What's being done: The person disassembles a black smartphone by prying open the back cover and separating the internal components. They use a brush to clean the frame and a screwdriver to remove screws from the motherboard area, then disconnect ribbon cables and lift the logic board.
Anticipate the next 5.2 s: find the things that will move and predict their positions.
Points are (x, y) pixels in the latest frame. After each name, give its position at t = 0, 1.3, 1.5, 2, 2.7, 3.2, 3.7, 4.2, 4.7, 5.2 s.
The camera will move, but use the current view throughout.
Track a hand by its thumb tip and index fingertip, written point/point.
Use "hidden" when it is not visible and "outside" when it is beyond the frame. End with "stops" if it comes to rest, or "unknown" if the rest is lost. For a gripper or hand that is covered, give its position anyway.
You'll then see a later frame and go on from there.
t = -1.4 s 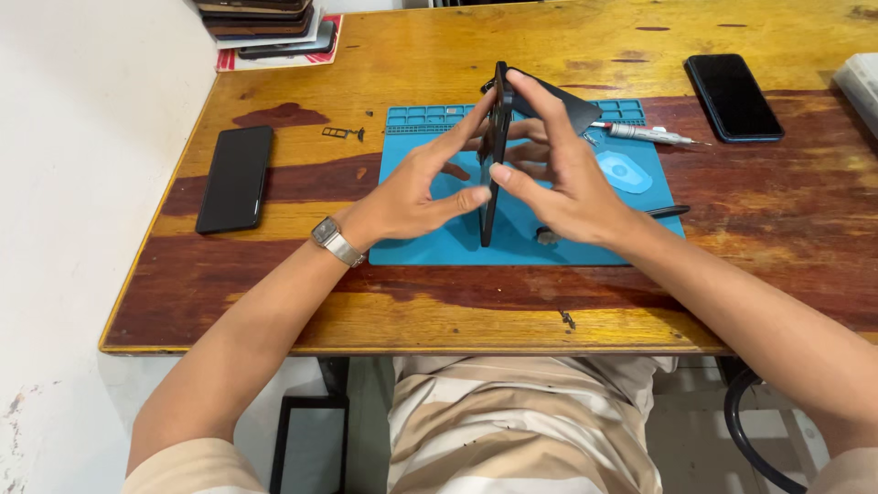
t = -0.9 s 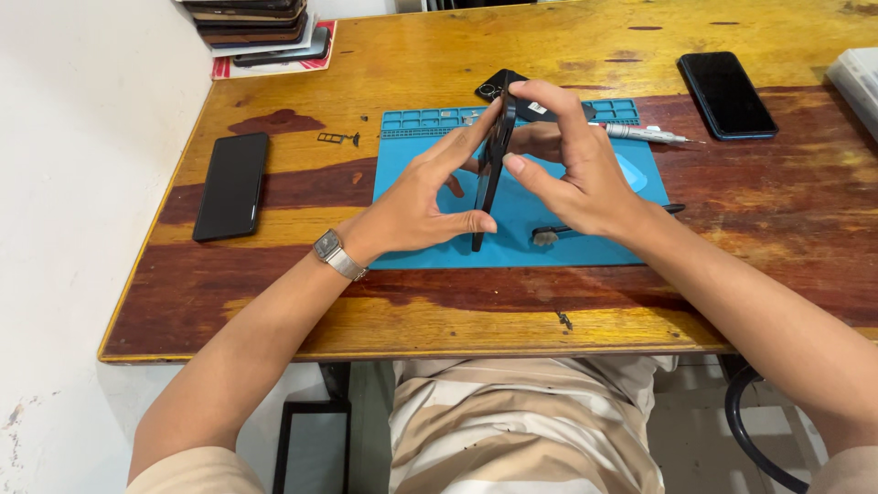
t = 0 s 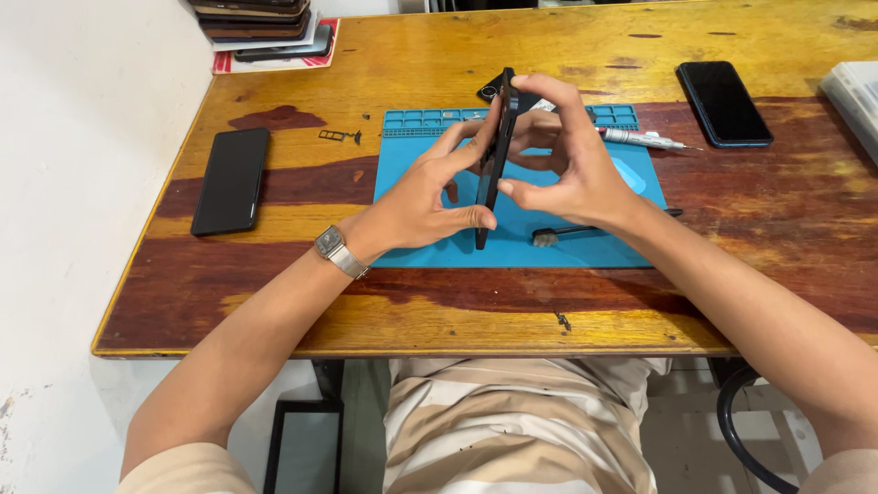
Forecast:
smartphone body with exposed battery: (495, 158) (490, 151) (493, 151) (495, 151) (493, 146) (482, 146) (478, 146) (490, 142) (492, 135) (471, 125)
left hand: (495, 235)/(501, 114) (496, 216)/(485, 95) (499, 220)/(492, 94) (500, 218)/(495, 92) (492, 221)/(483, 88) (484, 219)/(477, 91) (480, 218)/(467, 97) (486, 217)/(478, 95) (491, 203)/(457, 84) (465, 146)/(454, 129)
right hand: (506, 189)/(517, 89) (500, 198)/(514, 74) (501, 197)/(516, 73) (499, 197)/(516, 74) (502, 198)/(515, 72) (488, 212)/(496, 90) (486, 220)/(486, 108) (485, 238)/(475, 113) (504, 230)/(473, 128) (529, 186)/(496, 106)

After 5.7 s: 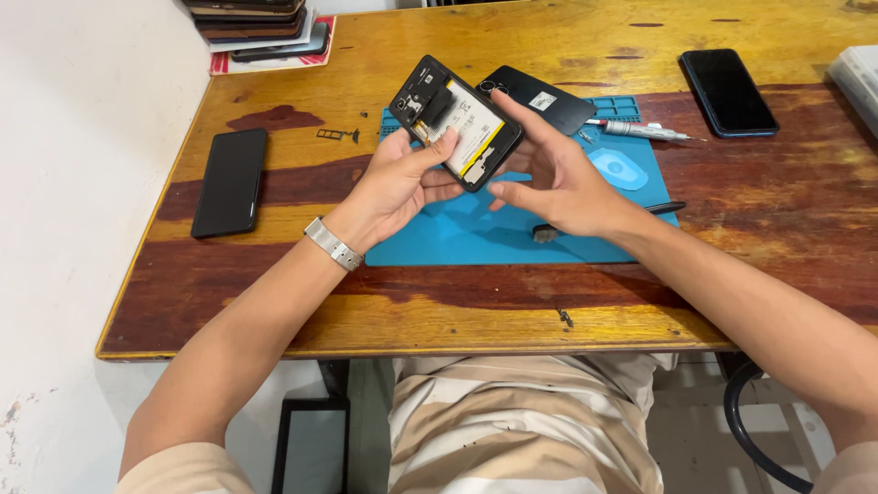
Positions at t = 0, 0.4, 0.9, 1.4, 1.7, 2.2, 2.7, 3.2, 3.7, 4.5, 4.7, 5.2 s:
smartphone body with exposed battery: (456, 122) (464, 133) (465, 132) (475, 141) (450, 133) (452, 144) (464, 145) (477, 141) (466, 135) (453, 139) (459, 138) (467, 141)
left hand: (450, 132)/(458, 134) (455, 140)/(467, 140) (453, 138)/(468, 139) (468, 144)/(479, 148) (454, 140)/(448, 113) (471, 142)/(446, 109) (488, 166)/(439, 110) (506, 195)/(431, 100) (497, 189)/(415, 89) (499, 183)/(424, 90) (501, 194)/(429, 96) (499, 204)/(432, 99)
right hand: (494, 193)/(492, 92) (486, 201)/(486, 99) (483, 202)/(497, 94) (488, 196)/(509, 86) (475, 205)/(493, 108) (489, 208)/(481, 144) (501, 209)/(482, 161) (518, 220)/(490, 171) (507, 195)/(480, 145) (502, 169)/(500, 125) (496, 171)/(495, 132) (498, 165)/(498, 137)

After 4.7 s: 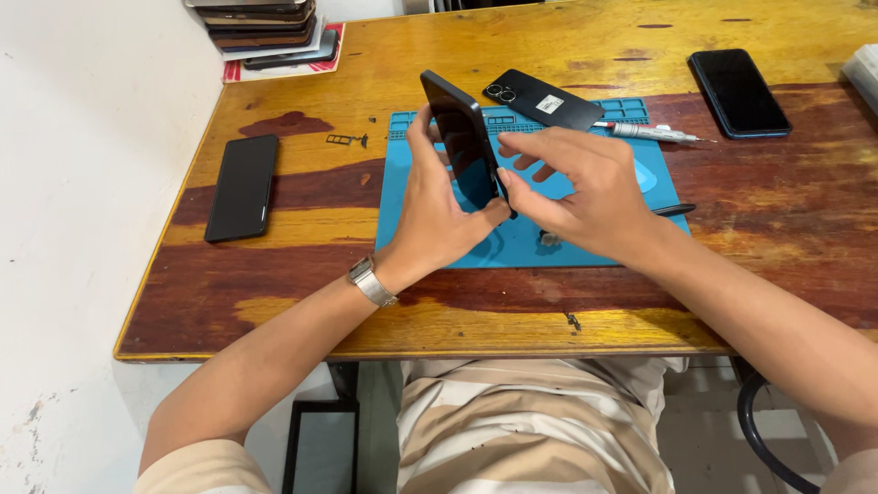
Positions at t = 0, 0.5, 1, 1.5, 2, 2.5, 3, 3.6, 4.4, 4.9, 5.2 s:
smartphone body with exposed battery: (466, 144) (474, 146) (480, 147) (480, 147) (485, 152) (474, 143) (450, 135) (460, 167) (494, 180) (493, 183) (483, 178)
black phone midframe: hidden hidden hidden hidden (508, 151) (516, 146) (539, 141) (538, 185) stops
left hand: (509, 199)/(436, 101) (507, 208)/(440, 105) (509, 209)/(442, 105) (509, 210)/(443, 107) (510, 215)/(449, 111) (503, 204)/(453, 95) (467, 180)/(445, 90) (480, 210)/(495, 157) (494, 216)/(511, 188) (493, 218)/(515, 197) (493, 212)/(510, 175)
right hand: (504, 177)/(503, 137) (506, 171)/(506, 142) (513, 157)/(520, 139) (512, 148)/(522, 137) (527, 138)/(531, 132) (550, 100)/(549, 101) (601, 68)/(587, 88) (553, 143)/(581, 136) (506, 165)/(529, 126) (503, 162)/(530, 138) (517, 143)/(540, 113)

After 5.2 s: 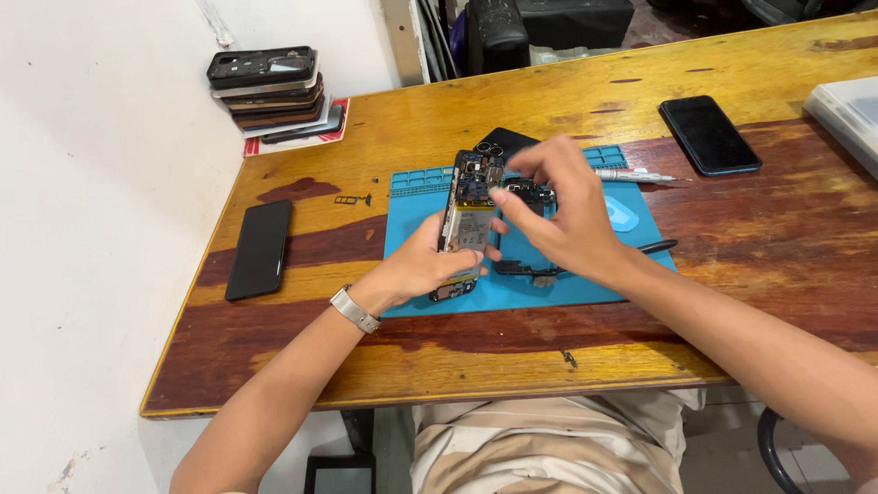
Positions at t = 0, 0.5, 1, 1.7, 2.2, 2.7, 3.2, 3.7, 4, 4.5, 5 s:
smartphone body with exposed battery: (469, 224) (464, 220) (458, 216) (453, 219) (445, 218) (431, 231) (428, 241) stops
left hand: (481, 254)/(494, 220) (481, 267)/(484, 228) (473, 238)/(483, 220) (460, 202)/(483, 216) (427, 182)/(474, 206) (434, 193)/(420, 194) (430, 218)/(400, 245) (358, 150)/(394, 121) (292, 217)/(309, 195) (269, 383)/(262, 382) (272, 419)/(268, 414)
right hand: (493, 193)/(511, 166) (478, 260)/(473, 245) (475, 254)/(476, 248) (496, 256)/(500, 243) (571, 172)/(563, 164) (545, 227)/(565, 226) (534, 234)/(553, 231) stops

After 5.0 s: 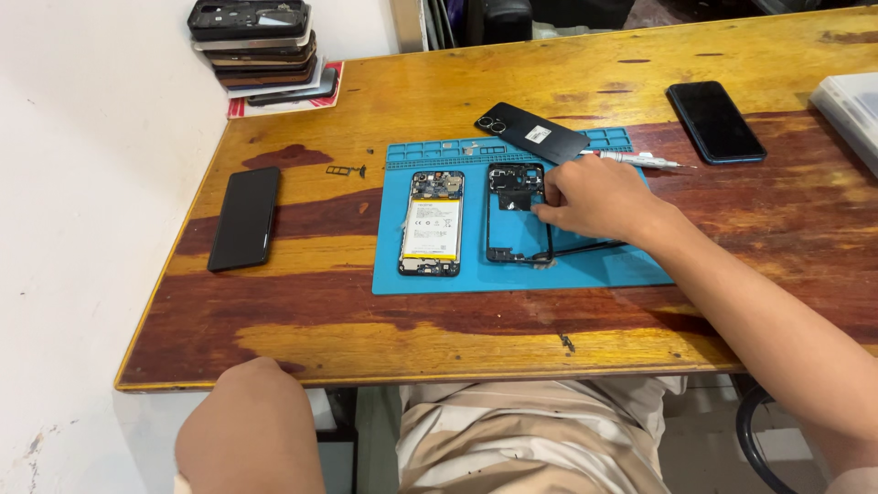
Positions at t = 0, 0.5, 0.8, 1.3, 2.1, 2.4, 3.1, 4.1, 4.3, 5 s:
black phone midframe: (519, 213) (519, 213) (518, 214) (529, 128) (501, 180) (480, 194) (475, 157) (491, 167) (493, 166) (492, 178)
black-handled cleaning brush: (599, 244) (599, 244) (599, 244) (599, 244) (599, 244) (599, 244) (599, 243) (578, 134) (585, 145) (582, 160)
left hand: (263, 396)/(259, 390) (288, 329)/(284, 324) (352, 208)/(348, 205) (524, 71)/(479, 81) (510, 104)/(501, 106) (498, 123)/(484, 123) (485, 89)/(467, 92) (476, 62)/(522, 94) (477, 64)/(524, 96) (496, 74)/(541, 106)
right hand: (540, 217)/(562, 215) (540, 219)/(566, 219) (540, 230)/(558, 223) (553, 137)/(561, 153) (537, 142)/(543, 167) (558, 116)/(563, 136) (570, 243)/(580, 237) (550, 133)/(556, 127) (573, 150)/(575, 146) (550, 167)/(549, 171)

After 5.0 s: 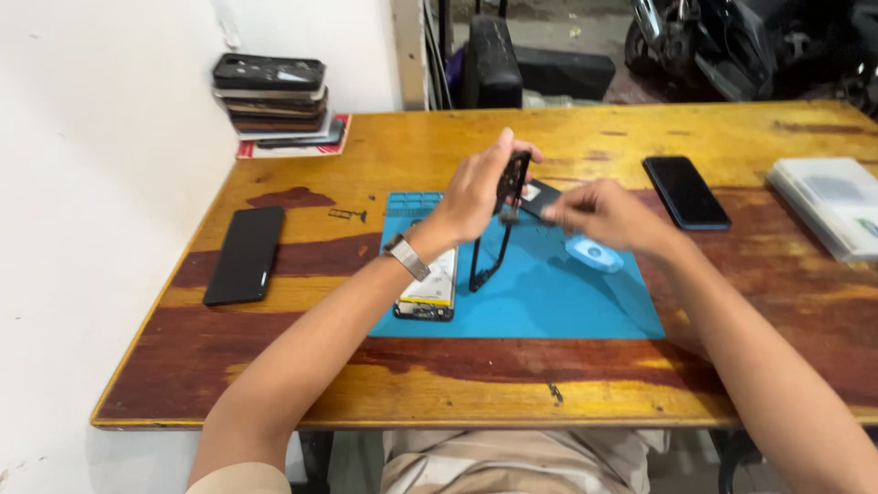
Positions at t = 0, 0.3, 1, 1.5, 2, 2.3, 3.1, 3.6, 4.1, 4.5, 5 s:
black phone midframe: (498, 222) (495, 223) (492, 220) (503, 219) (494, 221) (497, 219) (499, 221) (493, 219) (490, 236) (499, 261) (497, 279)
black-handled cleaning brush: (573, 210) (576, 215) (541, 258) (537, 251) (540, 253) (547, 245) (557, 238) (531, 254) (587, 202) (577, 212) (584, 233)
left hand: (502, 132)/(540, 162) (501, 134)/(539, 166) (497, 142)/(539, 167) (466, 184)/(532, 211) (459, 180)/(529, 212) (464, 181)/(530, 211) (465, 184)/(533, 213) (459, 177)/(529, 210) (480, 166)/(532, 209) (517, 213)/(525, 243) (533, 250)/(519, 267)
right hand: (546, 215)/(544, 219) (556, 227)/(567, 227) (515, 276)/(543, 256) (505, 272)/(537, 256) (517, 273)/(557, 261) (525, 266)/(565, 256) (530, 261)/(583, 247) (502, 281)/(539, 254) (555, 223)/(567, 198) (547, 228)/(558, 219) (560, 254)/(609, 241)

